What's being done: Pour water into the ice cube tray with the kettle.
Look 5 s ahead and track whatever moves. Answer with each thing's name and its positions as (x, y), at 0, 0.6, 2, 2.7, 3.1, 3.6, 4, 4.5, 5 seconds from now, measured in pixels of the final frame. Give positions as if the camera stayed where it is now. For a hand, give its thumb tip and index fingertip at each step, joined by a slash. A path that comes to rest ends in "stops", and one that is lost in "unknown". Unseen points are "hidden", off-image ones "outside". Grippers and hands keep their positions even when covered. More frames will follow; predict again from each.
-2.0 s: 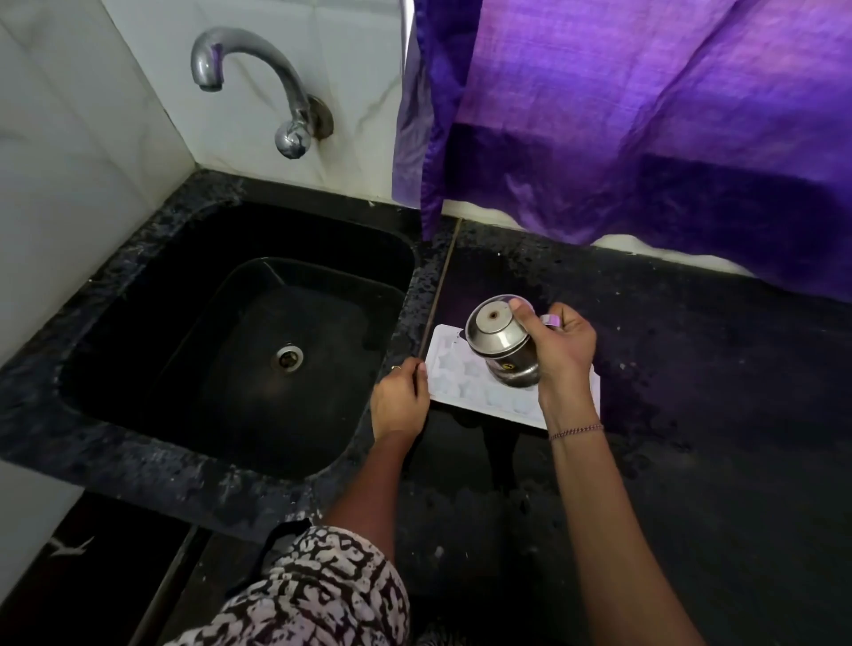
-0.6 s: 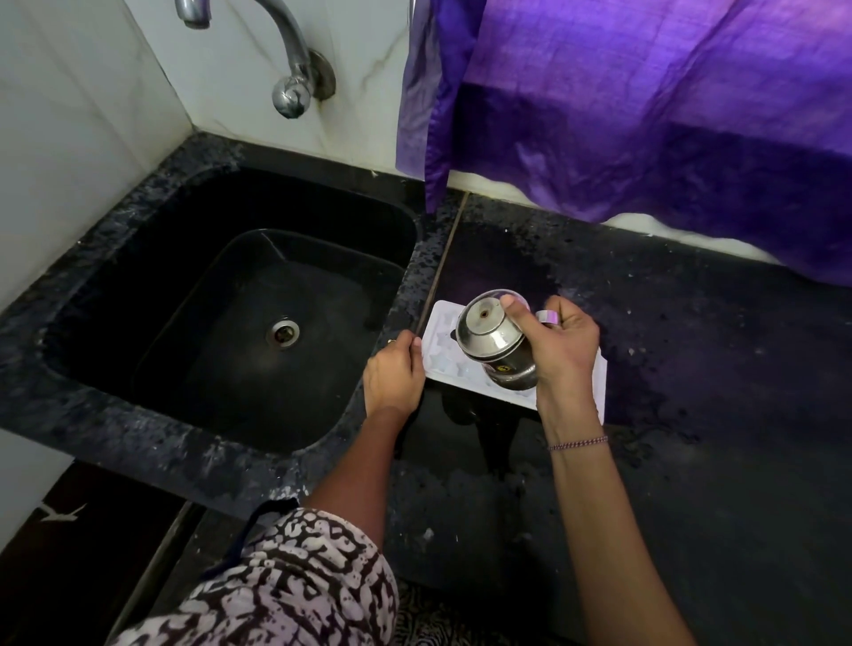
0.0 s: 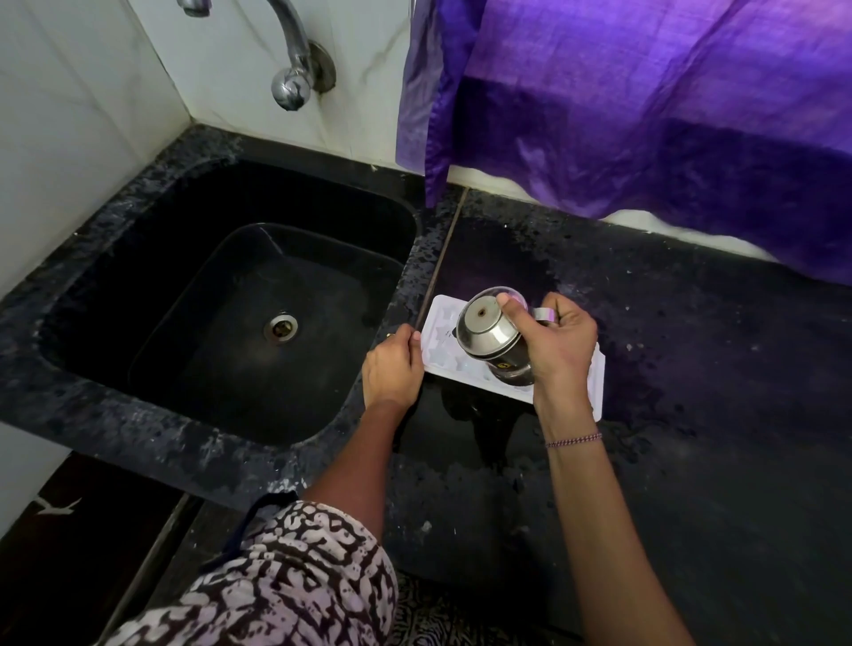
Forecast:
small steel kettle: (498, 336) (520, 337) (558, 355) (574, 363) (568, 363) (587, 359) (594, 366) (603, 365) (613, 372)
right hand: (501, 292)/(548, 328) (531, 292)/(576, 326) (578, 309)/(625, 348) (585, 319)/(635, 357) (577, 319)/(628, 356) (607, 315)/(654, 352) (611, 321)/(661, 359) (613, 321)/(664, 358) (627, 325)/(680, 363)

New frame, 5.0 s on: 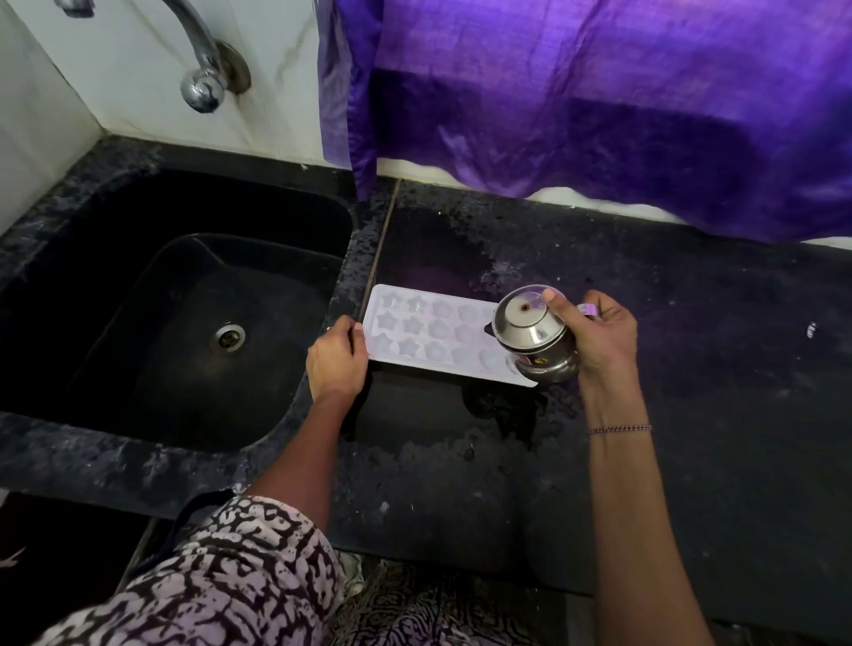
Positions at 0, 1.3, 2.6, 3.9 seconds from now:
small steel kettle: (537, 333) (557, 337) (582, 347) (506, 318)
right hand: (544, 288)/(592, 316) (562, 299)/(609, 324) (586, 311)/(637, 339) (526, 283)/(558, 306)

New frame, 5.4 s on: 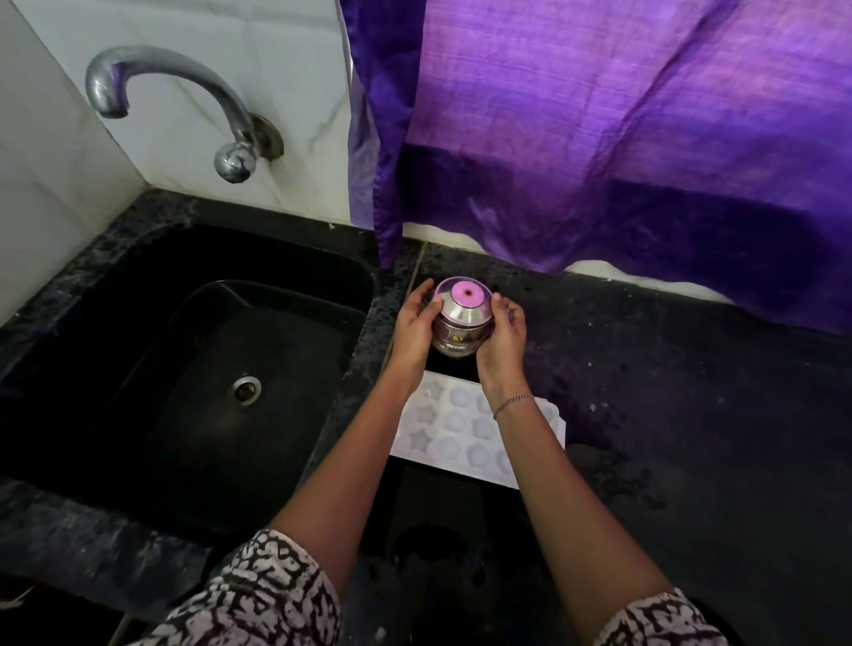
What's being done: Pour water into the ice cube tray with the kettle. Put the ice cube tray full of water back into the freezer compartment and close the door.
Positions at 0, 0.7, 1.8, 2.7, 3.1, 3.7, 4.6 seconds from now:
white ice cube tray: (474, 429) (474, 429) (466, 427) (373, 441) (274, 484) outside outside
left hand: (439, 302)/(434, 284) (433, 304)/(424, 289) (366, 388)/(373, 371) (272, 446)/(269, 411) (153, 528)/(140, 489) outside unknown
right hand: (494, 298)/(496, 302) (497, 301)/(503, 302) (564, 422)/(558, 410) (467, 436)/(476, 414) (371, 444)/(376, 418) (220, 562)/(207, 539) outside

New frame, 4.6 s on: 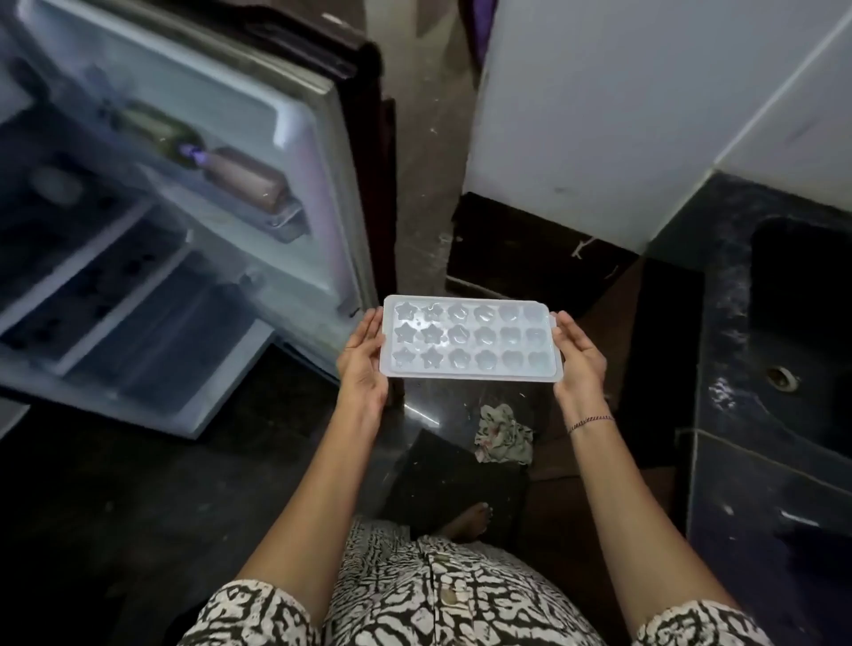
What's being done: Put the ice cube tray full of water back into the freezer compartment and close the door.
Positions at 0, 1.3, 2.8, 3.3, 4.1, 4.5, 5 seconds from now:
white ice cube tray: (470, 338) (104, 320) outside outside outside outside outside
left hand: (390, 338)/(381, 312) outside outside outside outside outside outside
right hand: (550, 329)/(559, 317) (159, 264)/(153, 248) outside outside outside outside (3, 215)/outside

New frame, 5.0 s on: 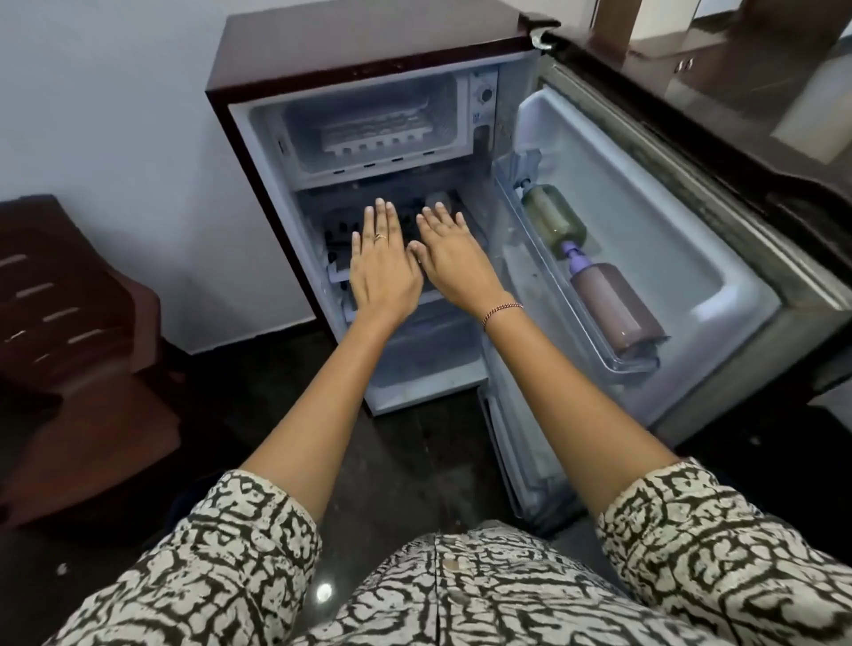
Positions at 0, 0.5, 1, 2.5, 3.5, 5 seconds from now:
maroon refrigerator door: (639, 280) (639, 280) (639, 280) (529, 311) (461, 271) (420, 199)
left hand: (404, 241)/(381, 203) (467, 302)/(433, 248) (697, 251)/(650, 173) (640, 250)/(610, 197) (444, 315)/(415, 320) (269, 178)/(304, 224)
right hand: (416, 240)/(424, 212) (485, 299)/(489, 253) (736, 249)/(734, 178) (662, 304)/(659, 236) (430, 352)/(419, 356) (291, 273)/(286, 262)

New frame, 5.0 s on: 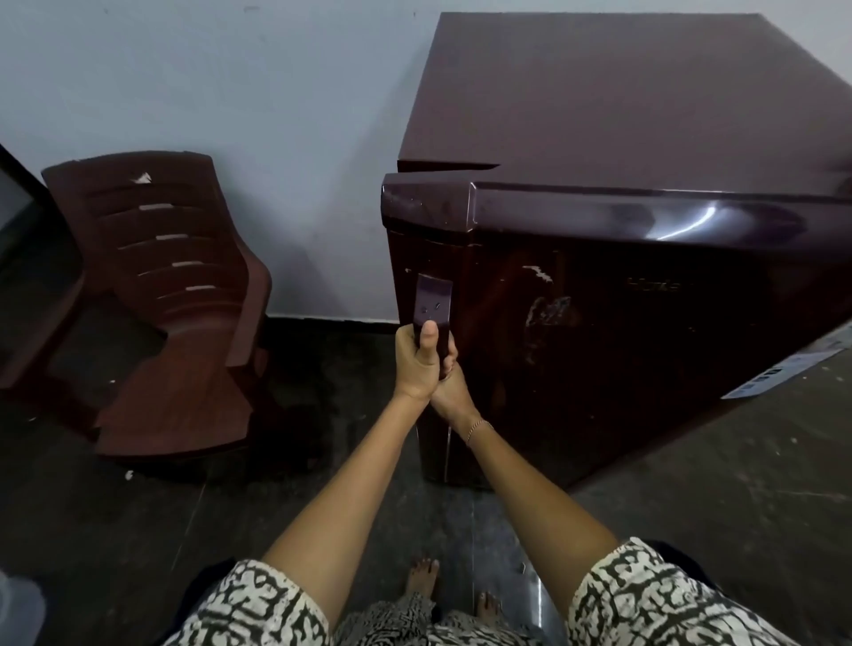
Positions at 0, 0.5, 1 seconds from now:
left hand: (441, 312)/(455, 350) (436, 323)/(449, 352) (428, 395)/(422, 381)
right hand: (413, 371)/(412, 357) (412, 368)/(418, 359) (433, 397)/(442, 375)

